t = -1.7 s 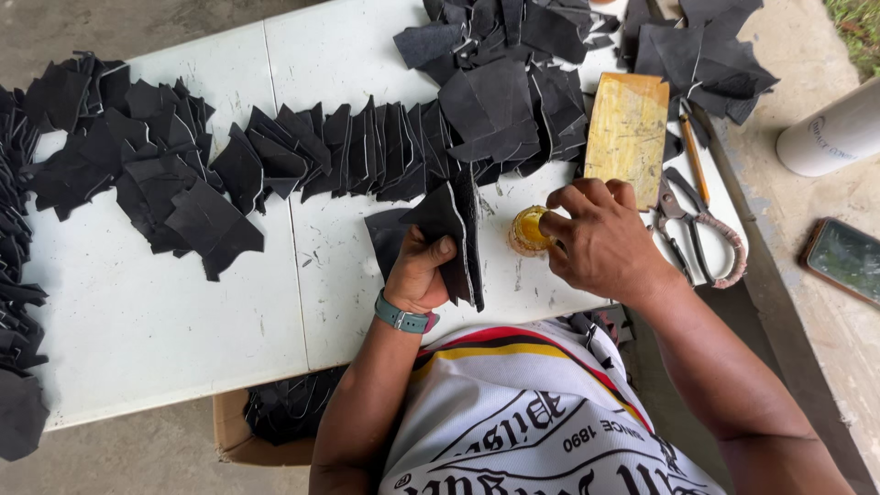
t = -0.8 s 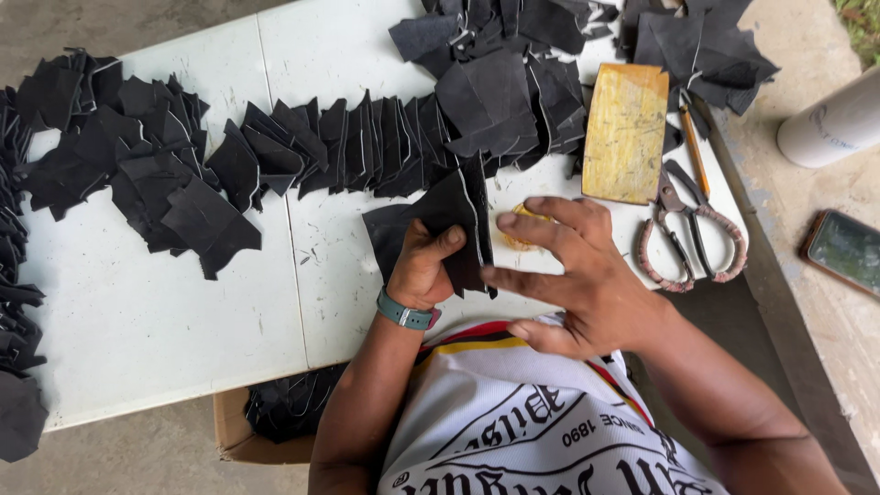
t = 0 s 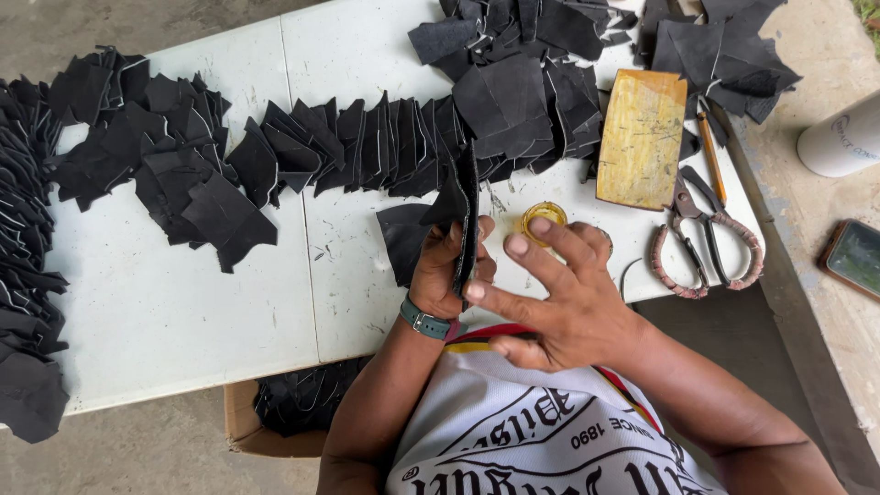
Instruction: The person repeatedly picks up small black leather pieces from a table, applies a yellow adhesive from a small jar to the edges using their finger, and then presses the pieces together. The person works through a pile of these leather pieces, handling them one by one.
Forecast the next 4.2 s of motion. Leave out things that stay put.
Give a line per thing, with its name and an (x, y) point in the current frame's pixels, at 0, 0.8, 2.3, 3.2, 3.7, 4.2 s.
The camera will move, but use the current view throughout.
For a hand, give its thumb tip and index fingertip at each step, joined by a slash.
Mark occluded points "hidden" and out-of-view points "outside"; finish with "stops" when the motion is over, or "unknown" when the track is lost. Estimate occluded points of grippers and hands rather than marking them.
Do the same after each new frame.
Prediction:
small stack of black leather pieces: (458, 220) (441, 230) (463, 257) (465, 223) (466, 233) (478, 263)
left hand: (454, 230)/(472, 234) (441, 239)/(442, 231) (457, 261)/(472, 252) (462, 231)/(470, 215) (469, 239)/(478, 209) (475, 269)/(492, 230)
right hand: (491, 344)/(473, 291) (550, 252)/(548, 222) (530, 236)/(493, 201) (506, 341)/(471, 321) (503, 329)/(485, 283) (514, 277)/(510, 214)

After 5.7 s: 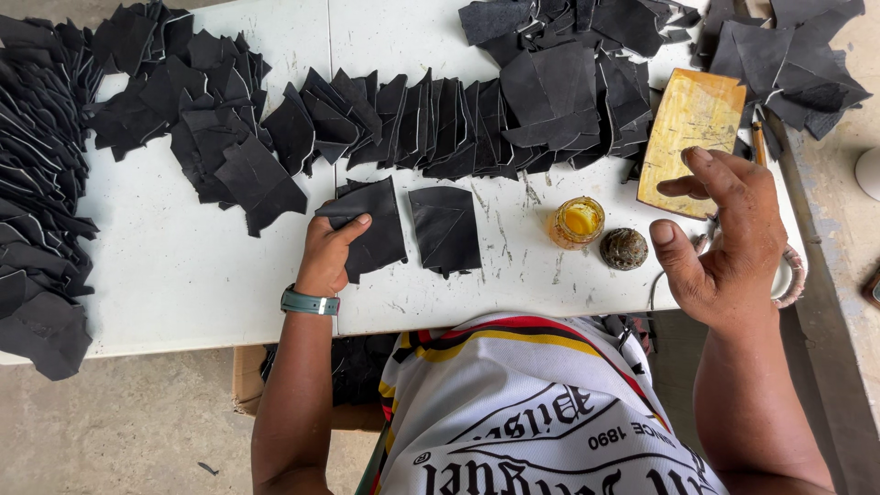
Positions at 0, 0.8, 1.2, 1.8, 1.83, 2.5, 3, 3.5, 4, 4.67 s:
small stack of black leather pieces: (369, 224) (356, 246) (358, 224) (378, 228) (379, 227) (388, 221) stops
small stack of black leather pieces: (549, 94) (549, 94) (549, 94) (549, 94) (549, 94) (549, 94) (562, 108) (547, 77) (545, 172) (566, 195)
small glass jar of yellow adhesive: (577, 221) (577, 221) (577, 221) (577, 221) (577, 221) (577, 221) (577, 221) (577, 221) (577, 221) (619, 214)
left hand: (369, 218)/(366, 209) (347, 249)/(367, 209) (355, 219)/(351, 205) (384, 223)/(354, 201) (384, 224)/(352, 201) (525, 126)/(502, 50) (516, 102)/(507, 94) (524, 84)/(508, 52) (509, 183)/(502, 165) (535, 187)/(546, 181)
right hand: (656, 217)/(697, 153) (644, 219)/(686, 160) (650, 215)/(692, 160) (647, 216)/(688, 162) (648, 216)/(689, 161) (627, 212)/(664, 148) (605, 149)/(645, 30) (553, 100)/outside (579, 199)/(663, 74) (597, 243)/(658, 134)

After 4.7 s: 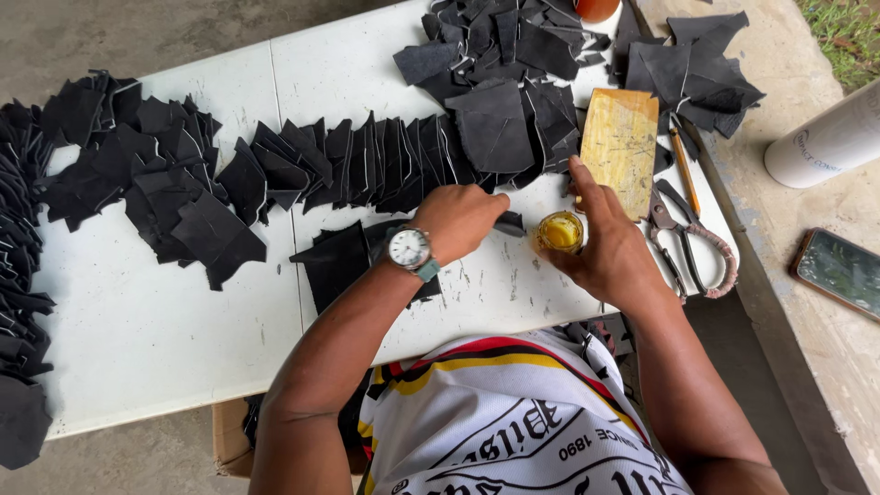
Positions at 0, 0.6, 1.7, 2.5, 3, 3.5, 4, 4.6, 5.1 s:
small stack of black leather pieces: (503, 221) (456, 220) (495, 233) (487, 230) (490, 243) (477, 228) (473, 232) (439, 242) (462, 263)
left hand: (484, 213)/(493, 207) (458, 224)/(462, 193) (503, 258)/(491, 204) (485, 261)/(470, 215) (480, 265)/(479, 225) (464, 252)/(451, 213) (465, 251)/(441, 196) (440, 244)/(440, 223) (465, 264)/(468, 244)
right hand: (546, 260)/(582, 157) (515, 261)/(570, 172) (531, 222)/(592, 139) (550, 261)/(580, 178) (523, 237)/(548, 165) (537, 275)/(564, 191) (515, 253)/(543, 183) (541, 271)/(552, 227) (553, 277)/(561, 238)

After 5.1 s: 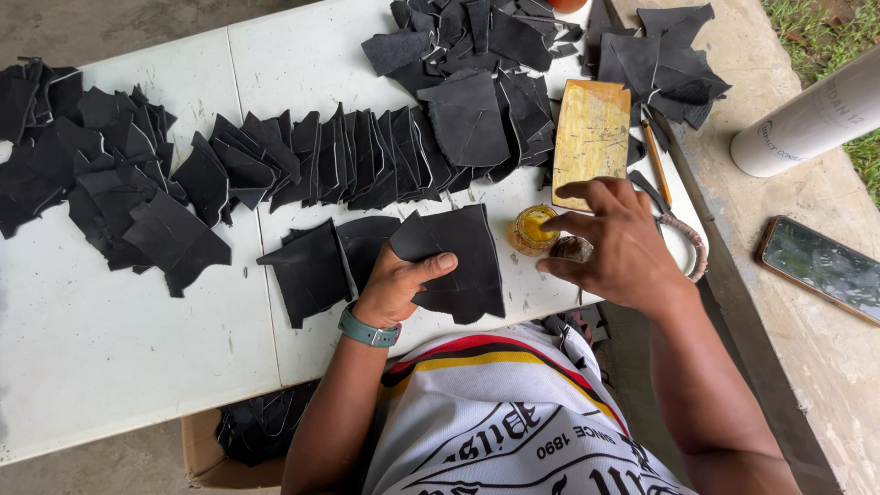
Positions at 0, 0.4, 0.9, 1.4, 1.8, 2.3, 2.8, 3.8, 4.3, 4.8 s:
small stack of black leather pieces: (451, 263) (468, 244) (472, 246) (457, 272) (459, 276) (452, 280) (450, 280) (445, 269) (452, 263) (455, 260)
left hand: (450, 259)/(453, 238) (467, 247)/(466, 241) (480, 249)/(473, 232) (459, 272)/(464, 231) (460, 274)/(469, 238) (455, 278)/(468, 238) (451, 274)/(464, 240) (440, 271)/(444, 235) (449, 263)/(456, 228) (454, 260)/(463, 226)
right hand: (540, 270)/(547, 230) (614, 235)/(683, 140) (517, 226)/(555, 164) (560, 267)/(526, 228) (517, 294)/(490, 249) (505, 279)/(486, 218) (508, 321)/(481, 279) (522, 268)/(534, 233) (598, 296)/(570, 254) (535, 310)/(507, 279)

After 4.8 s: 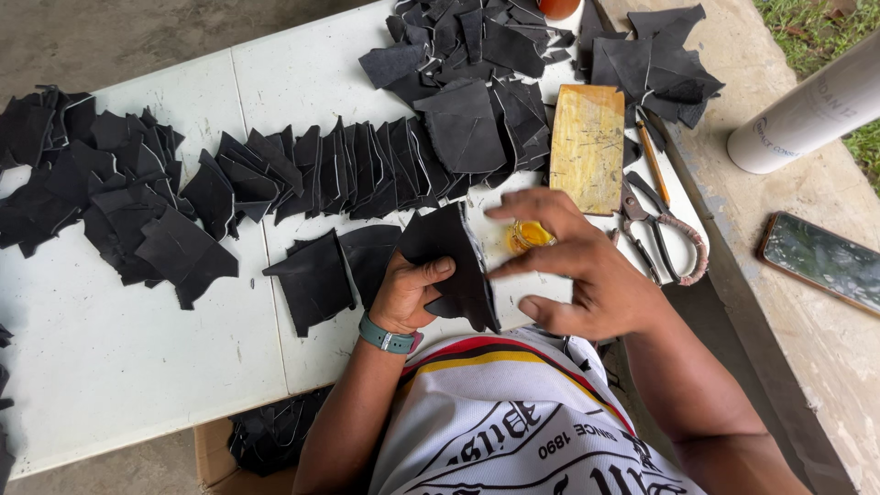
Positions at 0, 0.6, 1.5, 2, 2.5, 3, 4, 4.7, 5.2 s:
small stack of black leather pieces: (451, 264) (444, 258) (438, 251) (444, 258) (446, 271) (448, 285) (439, 279) stops
left hand: (450, 264)/(458, 231) (442, 256)/(449, 229) (437, 246)/(448, 224) (442, 252)/(451, 226) (449, 266)/(458, 237) (451, 282)/(465, 246) (441, 277)/(449, 242) stops
right hand: (525, 310)/(497, 280) (512, 324)/(489, 265) (502, 348)/(481, 299) (505, 339)/(489, 270) (502, 329)/(493, 264) (511, 306)/(495, 245) (550, 268)/(544, 234) (523, 264)/(526, 232) (516, 272)/(524, 241)

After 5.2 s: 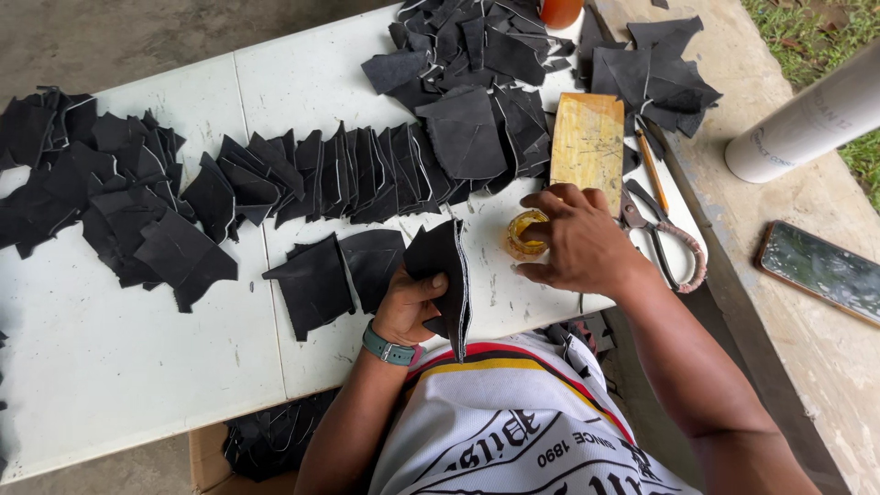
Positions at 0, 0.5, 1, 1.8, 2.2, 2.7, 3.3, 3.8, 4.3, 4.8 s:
small stack of black leather pieces: (441, 281) (441, 278) (458, 287) (451, 266) (451, 259) (454, 265) (462, 287) (459, 288) (438, 265) (265, 276)
left hand: (442, 279)/(450, 246) (442, 277)/(452, 251) (458, 282)/(469, 248) (453, 267)/(462, 238) (450, 256)/(457, 228) (453, 263)/(459, 235) (461, 283)/(471, 248) (462, 290)/(475, 253) (440, 264)/(446, 236) (264, 272)/(262, 247)
right hand: (517, 274)/(525, 243) (542, 276)/(541, 234) (545, 322)/(519, 250) (521, 338)/(494, 284) (515, 354)/(492, 312) (508, 351)/(489, 314) (514, 316)/(495, 271) (519, 303)/(497, 252) (501, 383)/(468, 343) (552, 312)/(573, 244)

